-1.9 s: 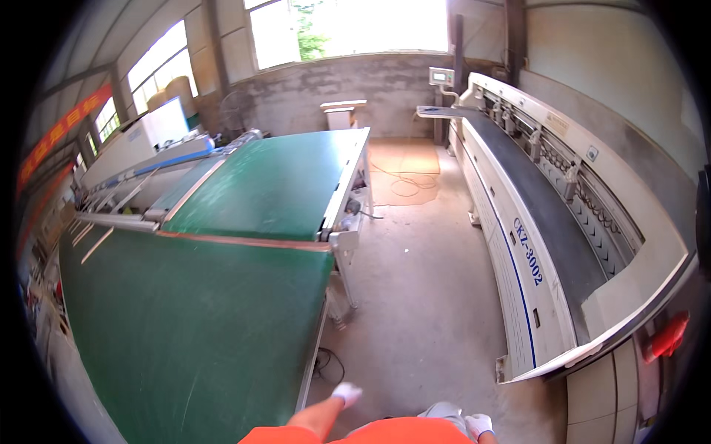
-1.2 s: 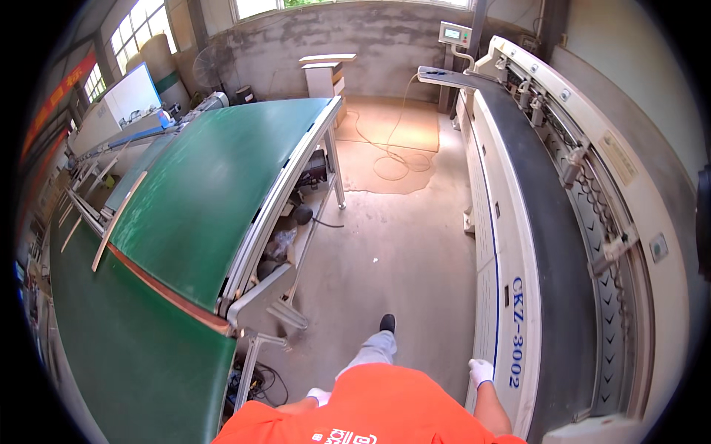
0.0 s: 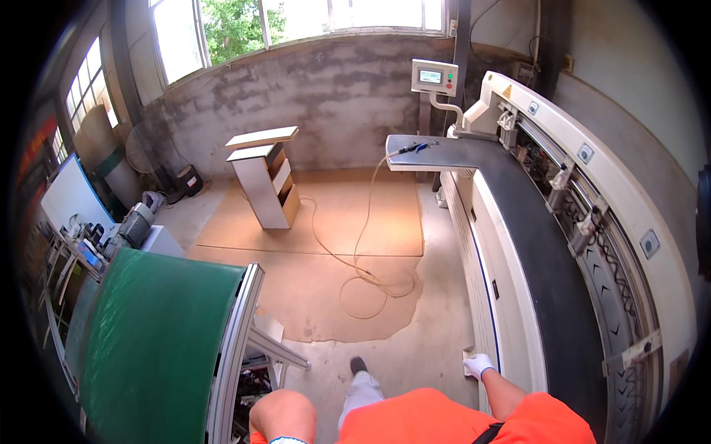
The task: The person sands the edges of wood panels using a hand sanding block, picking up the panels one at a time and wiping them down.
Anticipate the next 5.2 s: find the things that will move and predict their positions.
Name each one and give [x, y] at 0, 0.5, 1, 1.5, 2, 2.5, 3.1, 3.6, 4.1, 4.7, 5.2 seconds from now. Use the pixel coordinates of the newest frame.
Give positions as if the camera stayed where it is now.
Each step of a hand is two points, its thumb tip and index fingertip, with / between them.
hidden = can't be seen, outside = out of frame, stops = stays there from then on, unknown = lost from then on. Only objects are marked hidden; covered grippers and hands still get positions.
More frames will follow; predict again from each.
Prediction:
left hand: outside [293, 224]/[288, 226] [313, 159]/[312, 159] [303, 147]/[302, 152] [298, 151]/[285, 159] [298, 244]/[297, 254] [266, 239]/[261, 252] [182, 273]/[170, 286] [168, 316]/[165, 329] [153, 326]/[154, 337] [131, 328]/[132, 337]
right hand: [463, 362]/[465, 364] [422, 282]/[429, 281] [384, 206]/[392, 207] [422, 167]/[434, 168] [406, 173]/[412, 174] [336, 171]/[339, 172] [293, 202]/[296, 204] [248, 227]/[251, 230] [224, 230]/[229, 232] [180, 232]/[183, 233] [144, 209]/[145, 208]

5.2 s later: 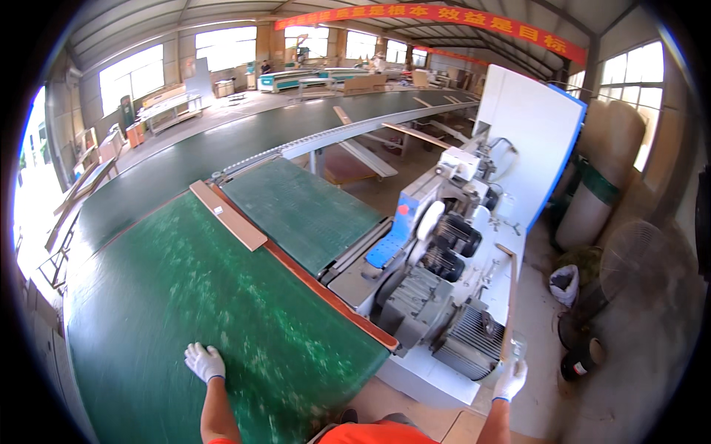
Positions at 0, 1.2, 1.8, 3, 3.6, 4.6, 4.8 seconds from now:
L-shaped wooden stick: [511, 297] [544, 205] [430, 163] [392, 167] [398, 174] [411, 149] [481, 156]
long narrow wood panel: [418, 135] [418, 135] [418, 135] [381, 149] [386, 158] [238, 165] [238, 165]
left hand: [210, 349]/[198, 345] [267, 334]/[255, 329] [274, 348]/[262, 343] [285, 359]/[274, 356] [284, 354]/[273, 351] [271, 343]/[263, 339] [269, 336]/[260, 332]
right hand: [512, 364]/[518, 360] [516, 278]/[518, 273] [455, 223]/[451, 210] [421, 190]/[420, 178] [433, 194]/[425, 186] [422, 235]/[431, 216] [454, 242]/[463, 228]

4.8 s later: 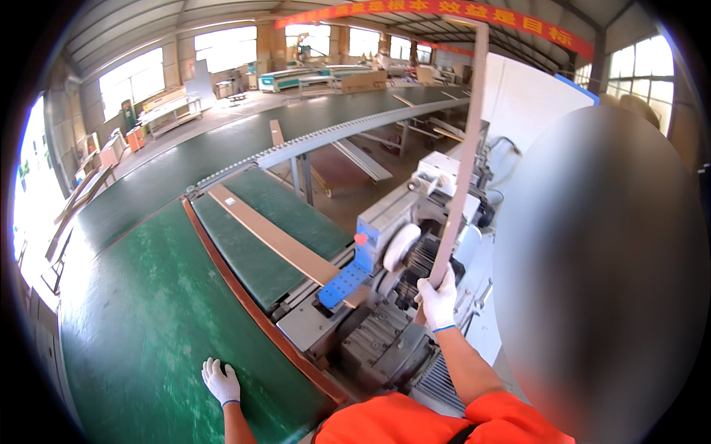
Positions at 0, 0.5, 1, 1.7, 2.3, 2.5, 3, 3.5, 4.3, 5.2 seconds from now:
L-shaped wooden stick: [467, 166] [506, 303] [495, 323] [496, 314] stops
left hand: [226, 368]/[218, 363] [232, 354]/[222, 349] [247, 358]/[232, 352] [272, 382]/[262, 373] [237, 384]/[229, 377] [230, 377]/[222, 371] [224, 371]/[215, 364] [227, 372]/[219, 366] [258, 405]/[248, 399] [511, 420]/[518, 404]
right hand: [424, 282]/[440, 261] [478, 358]/[480, 355] [474, 374]/[485, 371] [460, 363]/[469, 356] [464, 361]/[470, 353] [464, 360]/[472, 354] [463, 361]/[473, 355] [461, 361]/[469, 357] outside outside

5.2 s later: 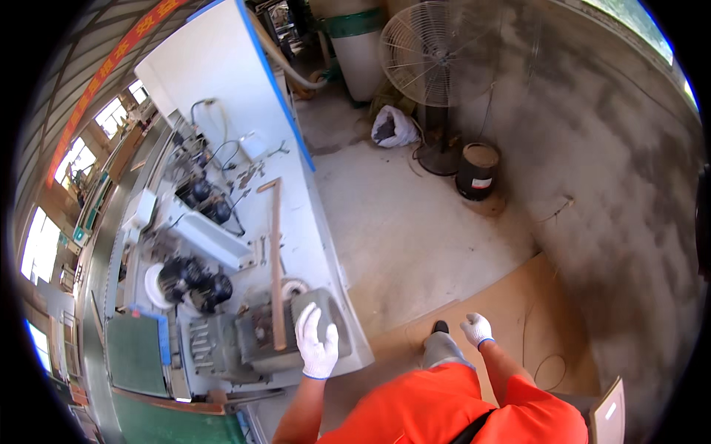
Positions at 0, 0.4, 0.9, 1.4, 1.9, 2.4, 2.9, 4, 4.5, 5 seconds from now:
left hand: [332, 327]/[318, 312] [377, 295]/[370, 293] [383, 227]/[376, 235] [388, 171]/[387, 175] [392, 188]/[393, 194] [395, 199]/[395, 205] [407, 212]/[411, 217] [491, 384]/[492, 381] [455, 433]/[458, 431] outside
right hand: [461, 324]/[468, 317] [509, 271]/[512, 269] [498, 195]/[502, 199] [497, 160]/[500, 165] [506, 165]/[511, 168] [516, 180]/[522, 185] [490, 153]/[494, 156] [409, 328]/[399, 332] [313, 412]/[305, 412] [264, 358]/[248, 342]

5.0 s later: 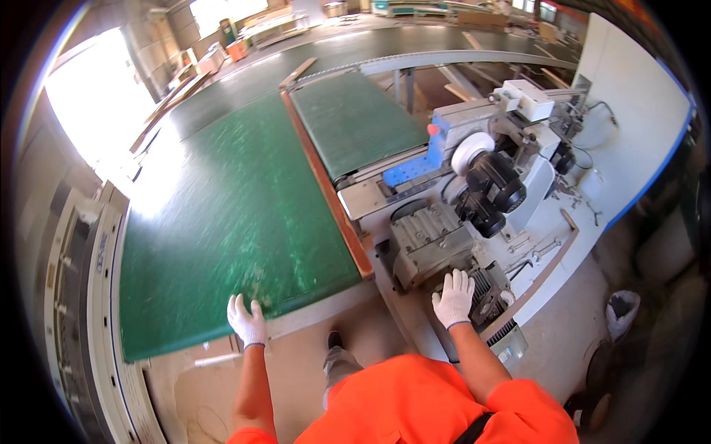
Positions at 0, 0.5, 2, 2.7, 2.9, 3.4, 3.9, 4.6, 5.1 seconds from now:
narrow wood panel with label: [459, 93] [459, 93] [459, 93] [330, 177] [312, 193] [314, 223] [311, 221] [301, 185] [255, 206]
small dark sanding tool: [489, 305] [489, 305] [489, 305] [489, 305] [489, 305] [489, 305] [498, 298] [393, 224] [254, 197]
left hand: [254, 306]/[242, 299] [270, 237]/[259, 230] [307, 217]/[302, 209] [368, 224]/[378, 200] [367, 234]/[375, 209] [368, 282]/[385, 262] [366, 284]/[375, 268] [361, 216]/[347, 165] [253, 215]/[255, 188]
right hand: [435, 294]/[449, 274] [439, 291]/[463, 278] [433, 289]/[457, 277] [436, 291]/[460, 278] [434, 291]/[458, 278] [457, 292]/[478, 282] [485, 305]/[499, 299] [410, 229]/[403, 228] [274, 225]/[270, 215]

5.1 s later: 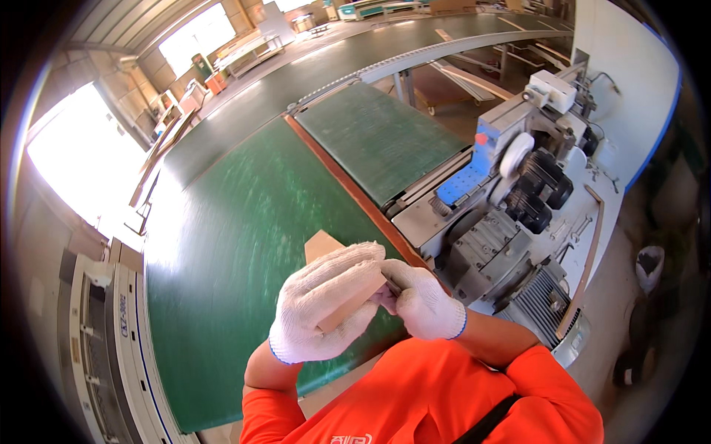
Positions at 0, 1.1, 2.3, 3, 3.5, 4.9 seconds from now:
narrow wood panel with label: [336, 270] [335, 243] [385, 68] stops
narrow wood panel with label: [535, 64] [535, 64] [535, 64] [394, 179] [408, 205] [371, 240]
small dark sanding tool: [392, 287] [400, 275] [518, 327] [517, 328] [496, 252] hidden
left hand: [370, 297]/[379, 270] [393, 284]/[399, 257] [427, 215]/[425, 196] [432, 249]/[443, 222] [454, 249]/[430, 206] [420, 293]/[445, 273]
right hand: [384, 296]/[365, 281] [417, 260]/[400, 271] [528, 306]/[505, 312] [525, 312]/[503, 317] [463, 258]/[442, 245] [447, 274]/[418, 275]

